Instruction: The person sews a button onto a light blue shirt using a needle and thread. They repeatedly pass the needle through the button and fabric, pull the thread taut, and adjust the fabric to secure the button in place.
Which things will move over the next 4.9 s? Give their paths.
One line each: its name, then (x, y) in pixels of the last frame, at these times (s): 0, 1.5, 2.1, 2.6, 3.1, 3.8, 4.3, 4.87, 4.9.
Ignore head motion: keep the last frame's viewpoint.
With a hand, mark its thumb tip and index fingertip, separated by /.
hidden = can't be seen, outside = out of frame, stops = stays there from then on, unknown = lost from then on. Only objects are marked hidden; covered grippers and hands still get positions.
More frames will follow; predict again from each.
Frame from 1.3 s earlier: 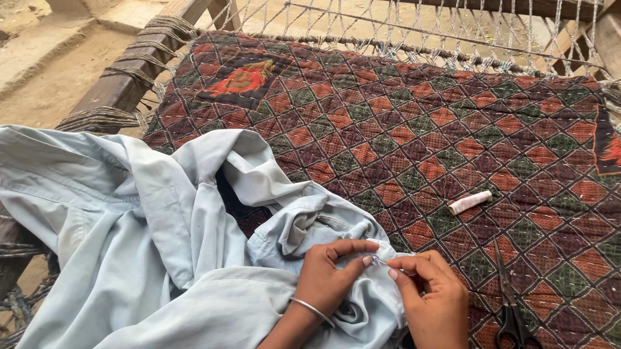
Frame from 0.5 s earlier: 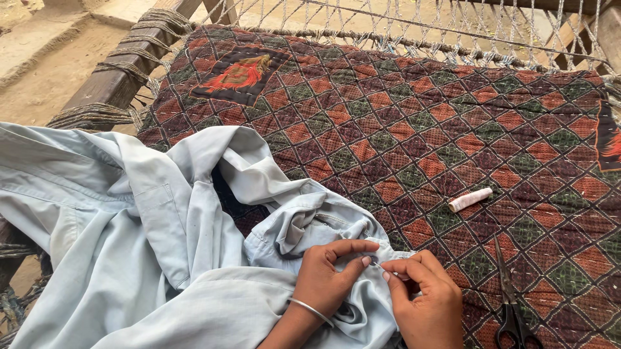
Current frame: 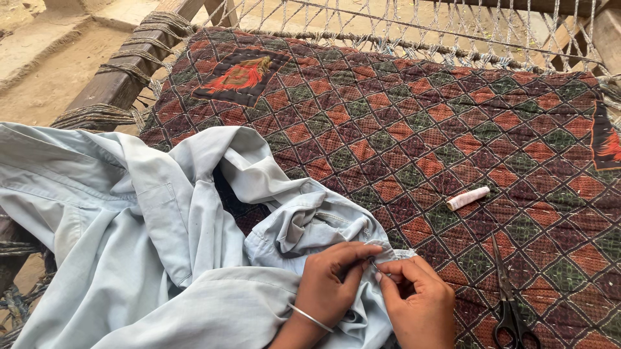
left hand: (363, 266)/(376, 250) (374, 285)/(370, 237) (365, 279)/(369, 267) (368, 292)/(378, 276) (365, 262)/(362, 258) (369, 265)/(366, 253) (362, 273)/(372, 263) (363, 264)/(366, 255) (363, 264)/(365, 255)
right hand: (381, 275)/(381, 268) (383, 275)/(384, 273) (379, 277)/(380, 273) (389, 281)/(387, 267) (382, 278)/(383, 272) (384, 280)/(383, 279) (384, 280)/(381, 276) (376, 286)/(377, 271) (376, 287)/(377, 271)

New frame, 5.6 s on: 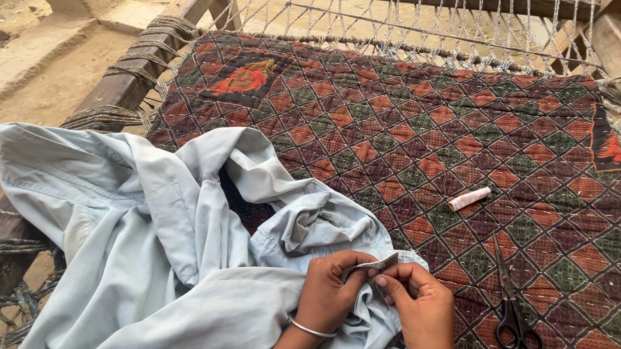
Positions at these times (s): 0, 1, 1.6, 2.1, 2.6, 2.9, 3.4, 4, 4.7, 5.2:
sewing needle with white thread: (376, 275) hidden hidden hidden (405, 277) (444, 252) (508, 255) (516, 257) (517, 250) (521, 250)
small bluish button: hidden (383, 285) (382, 286) (379, 283) (376, 278) (375, 275) (379, 272) (379, 280) stops
left hand: (368, 270)/(375, 263) (376, 282)/(384, 276) (376, 281)/(384, 280) (377, 281)/(380, 274) (371, 285)/(375, 279) (371, 275)/(373, 270) (367, 264)/(373, 271) (370, 270)/(378, 275) (371, 284)/(374, 275) (368, 274)/(375, 273)
right hand: (380, 278)/(383, 275) (398, 277)/(392, 277) (399, 268)/(396, 269) (403, 267)/(399, 264) (421, 255)/(409, 265) (450, 247)/(438, 252) (503, 254)/(502, 249) (511, 257)/(511, 252) (510, 251)/(511, 245) (519, 252)/(519, 247)

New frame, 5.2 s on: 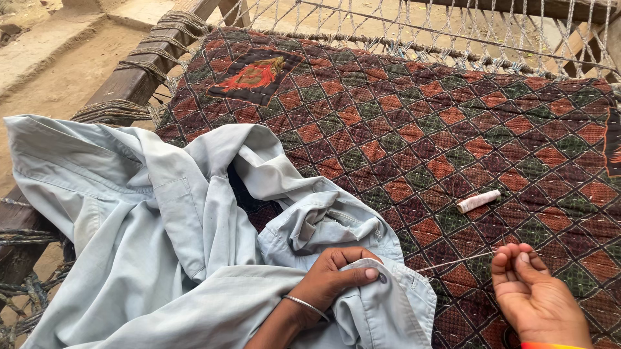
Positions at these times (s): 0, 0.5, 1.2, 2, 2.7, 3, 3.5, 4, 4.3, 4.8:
sewing needle with white thread: (528, 252) (469, 242) (393, 277) (394, 280) (389, 277) hidden hidden hidden hidden hidden
left hand: (375, 273)/(382, 271) (381, 277)/(386, 267) (375, 300)/(382, 307) (374, 300)/(378, 306) (379, 285)/(373, 274) (376, 279)/(383, 269) (378, 289)/(385, 273) (386, 302)/(392, 278) stops
right hand: (526, 254)/(526, 249) (484, 244)/(478, 235) (412, 281)/(402, 273) (411, 281)/(400, 279) (402, 287)/(392, 284) (406, 289)/(393, 282) (399, 287)/(390, 280) (397, 287)/(393, 280) (396, 287)/(390, 282) (394, 287)/(390, 284)

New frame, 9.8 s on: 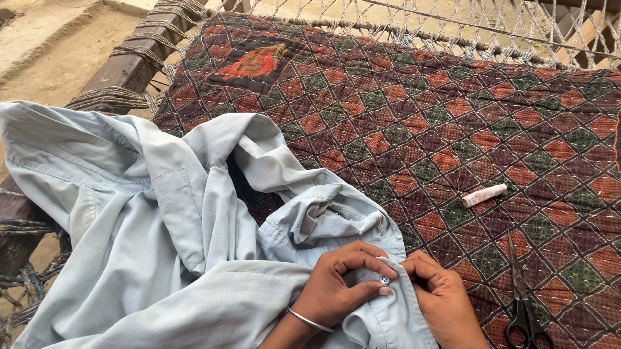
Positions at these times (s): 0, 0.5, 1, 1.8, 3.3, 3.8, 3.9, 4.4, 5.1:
sewing needle with white thread: hidden hidden hidden hidden hidden (414, 259) (422, 257) (385, 280) hidden
small bluish button: (384, 279) (386, 281) (383, 278) (383, 278) (387, 279) (383, 276) (386, 289) (387, 295) (389, 305)
left hand: (387, 296)/(392, 278) (390, 298)/(393, 279) (389, 296)/(392, 276) (390, 299)/(394, 273) (393, 296)/(400, 277) (388, 296)/(396, 270) (388, 306)/(400, 288) (385, 332)/(399, 342) (389, 324)/(402, 305)
right hand: (399, 285)/(391, 279) (400, 286)/(391, 280) (400, 282)/(391, 275) (398, 281)/(392, 277) (397, 278)/(390, 276) (419, 265)/(411, 252) (429, 261)/(420, 249) (410, 290)/(393, 282) (409, 280)/(404, 274)

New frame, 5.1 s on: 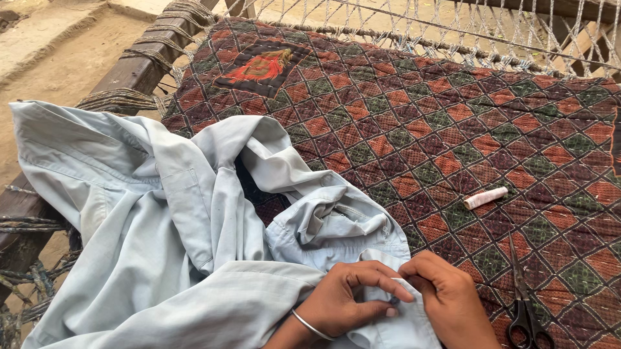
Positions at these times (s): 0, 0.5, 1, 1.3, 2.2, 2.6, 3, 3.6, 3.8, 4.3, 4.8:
sewing needle with white thread: hidden hidden (394, 285) (391, 283) (400, 274) (405, 268) (464, 246) (496, 250) (495, 252) (404, 282) (397, 284)
small bluish button: (394, 301) (393, 287) (392, 287) hidden hidden (391, 284) stops
left hand: (393, 319)/(407, 301) (390, 296)/(402, 282) (383, 289)/(396, 276) (385, 289)/(396, 277) (385, 285)/(391, 276) (378, 285)/(392, 278) (383, 290)/(398, 278) (378, 287)/(393, 276) (384, 287)/(396, 274) stops
right hand: (412, 278)/(407, 272) (417, 269)/(416, 262) (399, 291)/(398, 276) (399, 290)/(397, 279) (395, 285)/(395, 280) (417, 264)/(417, 262) (477, 249)/(464, 244) (515, 258)/(496, 251) (514, 262)/(498, 254) (416, 288)/(411, 281) (410, 288)/(404, 280)

